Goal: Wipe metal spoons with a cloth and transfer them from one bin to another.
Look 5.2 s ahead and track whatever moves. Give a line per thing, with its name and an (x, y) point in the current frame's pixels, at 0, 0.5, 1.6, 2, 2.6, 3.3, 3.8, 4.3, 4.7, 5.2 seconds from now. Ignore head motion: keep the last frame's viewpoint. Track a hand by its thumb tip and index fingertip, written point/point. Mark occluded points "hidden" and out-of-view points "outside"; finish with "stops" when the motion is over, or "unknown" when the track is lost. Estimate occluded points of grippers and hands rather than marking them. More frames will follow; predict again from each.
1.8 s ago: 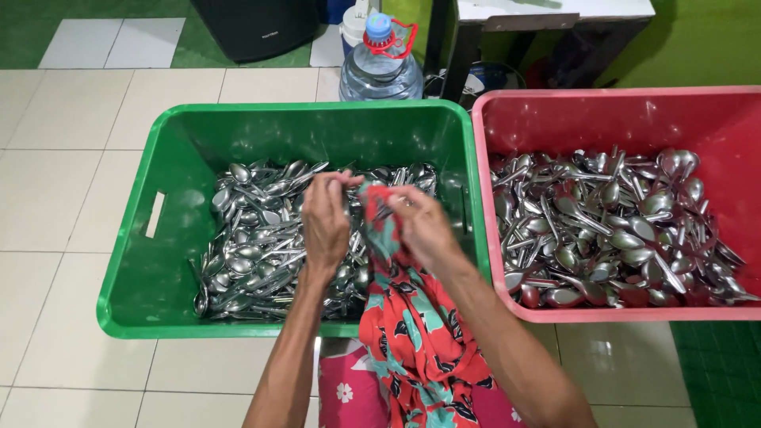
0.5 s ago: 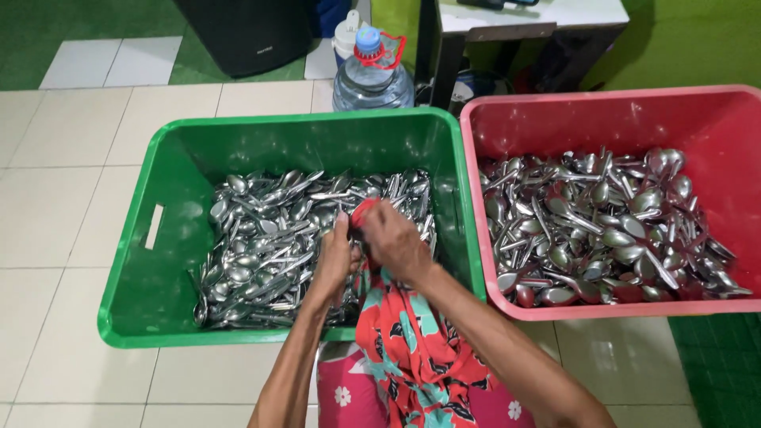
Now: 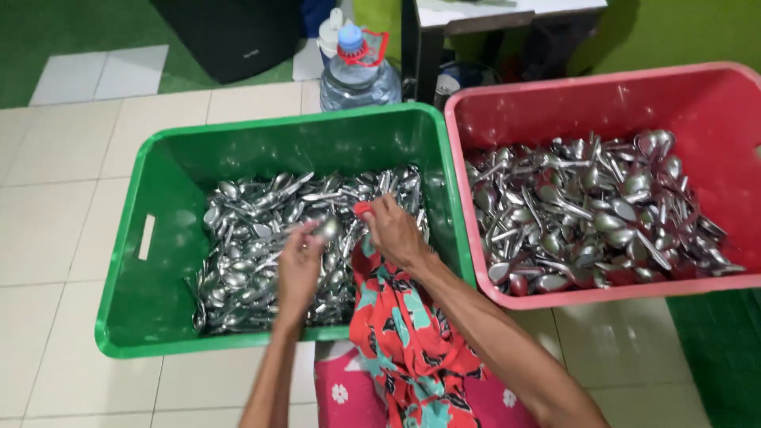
red floral cloth: (407, 333) (407, 316) (404, 311) (405, 312) (406, 315) stops
metal spoon: hidden hidden hidden hidden (349, 193) (367, 210) (358, 210) (358, 208) (353, 186) (368, 188)
left hand: (321, 241)/(317, 223) (358, 175)/(363, 161) (330, 249)/(328, 251) (331, 251)/(332, 253) (332, 215)/(344, 220) (338, 214)/(350, 228) (350, 221)/(357, 224) (345, 215)/(355, 221) (346, 213)/(355, 218) (369, 221)/(371, 235)
right hand: (365, 214)/(368, 212) (408, 185)/(409, 179) (384, 201)/(397, 202) (398, 191)/(405, 191) (378, 185)/(379, 168) (387, 181)/(385, 169) (377, 193)/(376, 186) (376, 198)/(375, 191) (401, 185)/(410, 182) (370, 202)/(374, 193)

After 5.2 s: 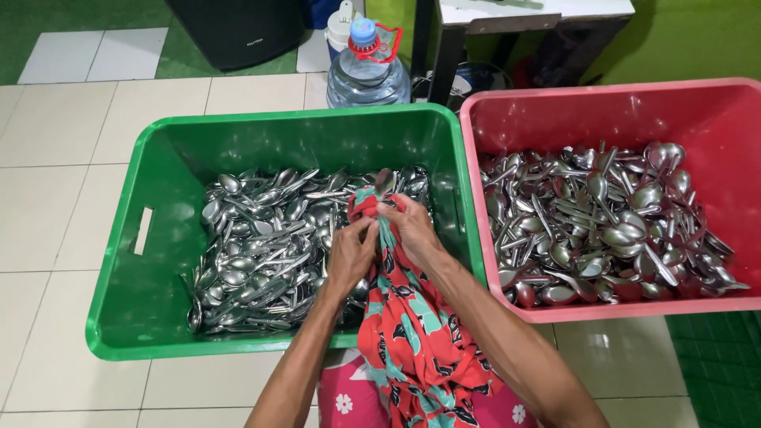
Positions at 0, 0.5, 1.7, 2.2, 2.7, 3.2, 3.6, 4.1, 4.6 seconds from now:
red floral cloth: (414, 327) (415, 326) (411, 343) (419, 340) (419, 341) (415, 331) (414, 332) (414, 341) (413, 339)
metal spoon: (379, 190) (378, 190) (328, 228) (364, 219) (362, 221) (360, 213) (358, 220) (345, 228) (353, 228)
left hand: (379, 225)/(380, 239) (359, 219)/(361, 222) (306, 208)/(325, 209) (359, 223)/(367, 234) (356, 225)/(365, 228) (356, 224)/(363, 204) (352, 211)/(357, 207) (338, 212)/(341, 213) (347, 210)/(360, 211)
right hand: (380, 205)/(385, 195) (386, 201)/(383, 203) (353, 245)/(361, 249) (374, 214)/(373, 211) (366, 218)/(366, 212) (377, 208)/(377, 198) (364, 214)/(364, 214) (361, 244)/(363, 248) (360, 240)/(366, 247)

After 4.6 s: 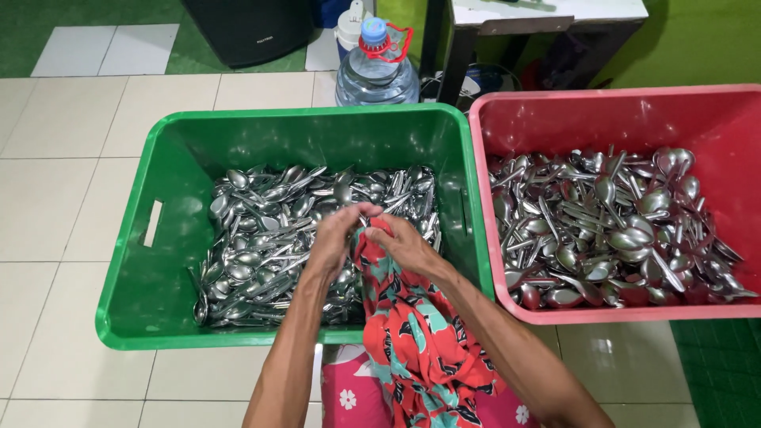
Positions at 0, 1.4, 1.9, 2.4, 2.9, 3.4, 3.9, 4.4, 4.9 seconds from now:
red floral cloth: (419, 333) (413, 351) (412, 350) (412, 349) (414, 350) (405, 301) (409, 234) (408, 249) (410, 244)
pile of metal spoons: (310, 246) (310, 246) (310, 246) (310, 246) (310, 246) (307, 239) (304, 231) (318, 215) (316, 227)
left hand: (357, 203)/(370, 204) (444, 185)/(440, 148) (313, 236)/(313, 236) (305, 245)/(304, 249) (283, 241)/(276, 244) (240, 197)/(199, 183) (311, 191)/(282, 181) (380, 218)/(375, 194) (324, 230)/(276, 218)
right hand: (369, 233)/(374, 240) (371, 247)/(371, 243) (377, 230)/(381, 225) (380, 229)/(381, 226) (379, 227)/(380, 225) (371, 215)/(372, 210) (420, 172)/(424, 164) (426, 169)/(429, 165) (420, 166)/(425, 161)

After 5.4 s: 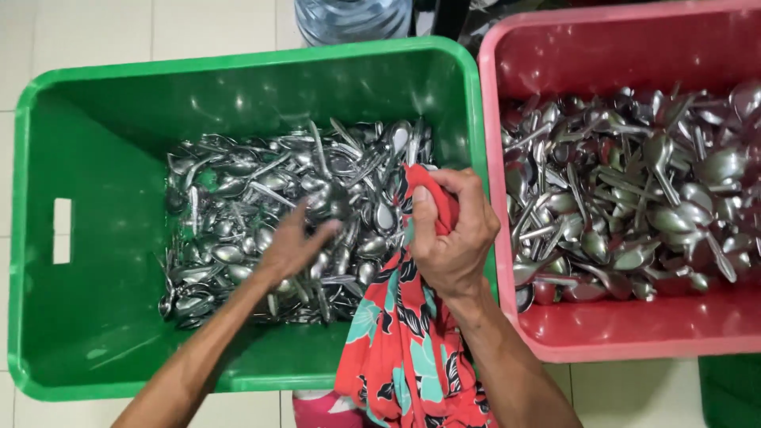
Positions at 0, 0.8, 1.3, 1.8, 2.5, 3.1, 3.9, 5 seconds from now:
red floral cloth: (407, 327) (411, 341) (414, 347) (417, 338) (418, 354) (419, 341) (416, 347) (419, 318)
large metal spoon: hidden hidden hidden hidden (318, 188) (324, 169) (356, 192) (315, 199)
left hand: (343, 223)/(312, 204) (354, 260)/(317, 212) (311, 199)/(289, 190) (332, 213)/(309, 202) (302, 206)/(313, 207) (314, 202)/(327, 207) (341, 210)/(355, 228) (345, 204)/(353, 216)
right hand: (422, 187)/(430, 178) (429, 183)/(437, 177) (435, 180)/(441, 173) (414, 203)/(418, 159) (431, 193)/(428, 195) (402, 172)/(421, 155) (373, 179)/(381, 172) (394, 210)/(404, 182)

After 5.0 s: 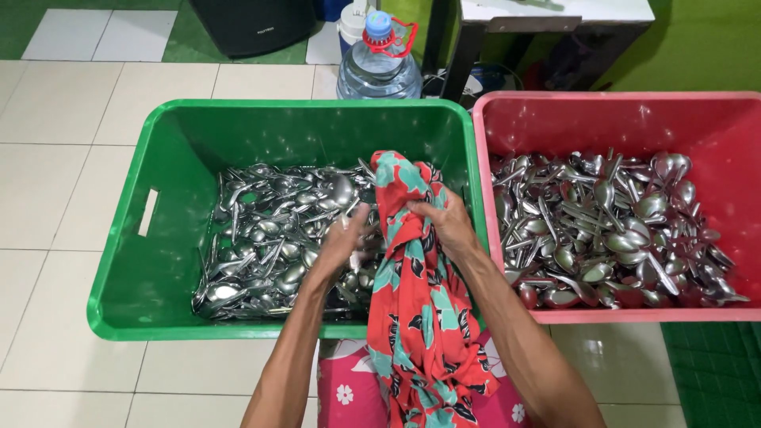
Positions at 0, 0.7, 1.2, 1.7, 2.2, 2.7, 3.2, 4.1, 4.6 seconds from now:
red floral cloth: (419, 297) (416, 287) (418, 324) (415, 321) (417, 330) (417, 334) (421, 333) (414, 337) (415, 342)
large metal spoon: (345, 202) (358, 198) (369, 224) (380, 223) (375, 222) (367, 220) (369, 225) (373, 188) (372, 198)
left hand: (370, 202)/(369, 224) (365, 217)/(365, 233) (369, 229)/(379, 249) (371, 236)/(376, 253) (367, 239)/(374, 251) (368, 228)/(374, 239) (373, 239)/(370, 245) (362, 232)/(368, 237) (352, 227)/(365, 241)
right hand: (405, 209)/(413, 191) (423, 206)/(437, 198) (369, 222)/(386, 197) (391, 208)/(404, 187) (391, 206)/(396, 192) (379, 222)/(380, 200) (385, 226)/(376, 206) (362, 224)/(361, 205) (364, 230)/(362, 213)

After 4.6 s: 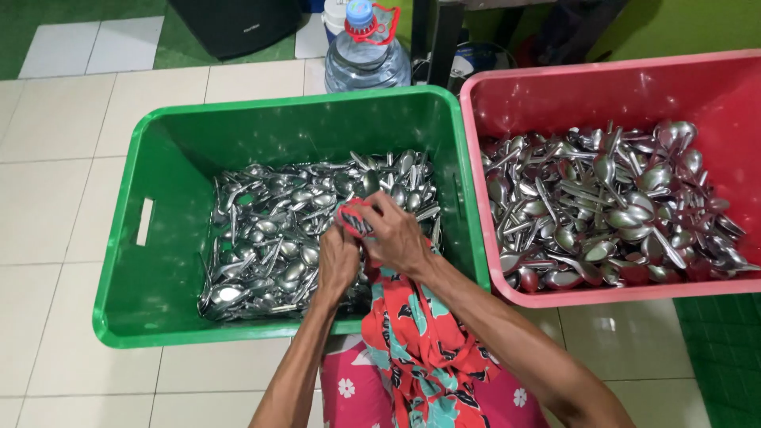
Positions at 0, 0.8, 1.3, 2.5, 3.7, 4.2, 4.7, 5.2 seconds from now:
red floral cloth: (419, 335) (418, 308) (418, 318) (424, 331) (417, 324) (419, 336) (420, 323) (419, 328)
large metal spoon: (365, 194) (363, 177) (384, 182) (345, 214) (344, 226) (343, 235) (319, 235) (351, 220)
left hand: (347, 225)/(361, 238) (355, 221)/(361, 221) (383, 228)/(381, 224) (326, 212)/(332, 217) (322, 230)/(335, 218) (331, 215)/(355, 203) (297, 233)/(305, 225) (335, 201)/(354, 198)
right hand: (360, 227)/(356, 210) (397, 190)/(402, 187) (372, 212)/(387, 211) (383, 227)/(379, 208) (384, 198)/(396, 190) (353, 241)/(343, 232) (400, 204)/(404, 189) (361, 215)/(356, 199)

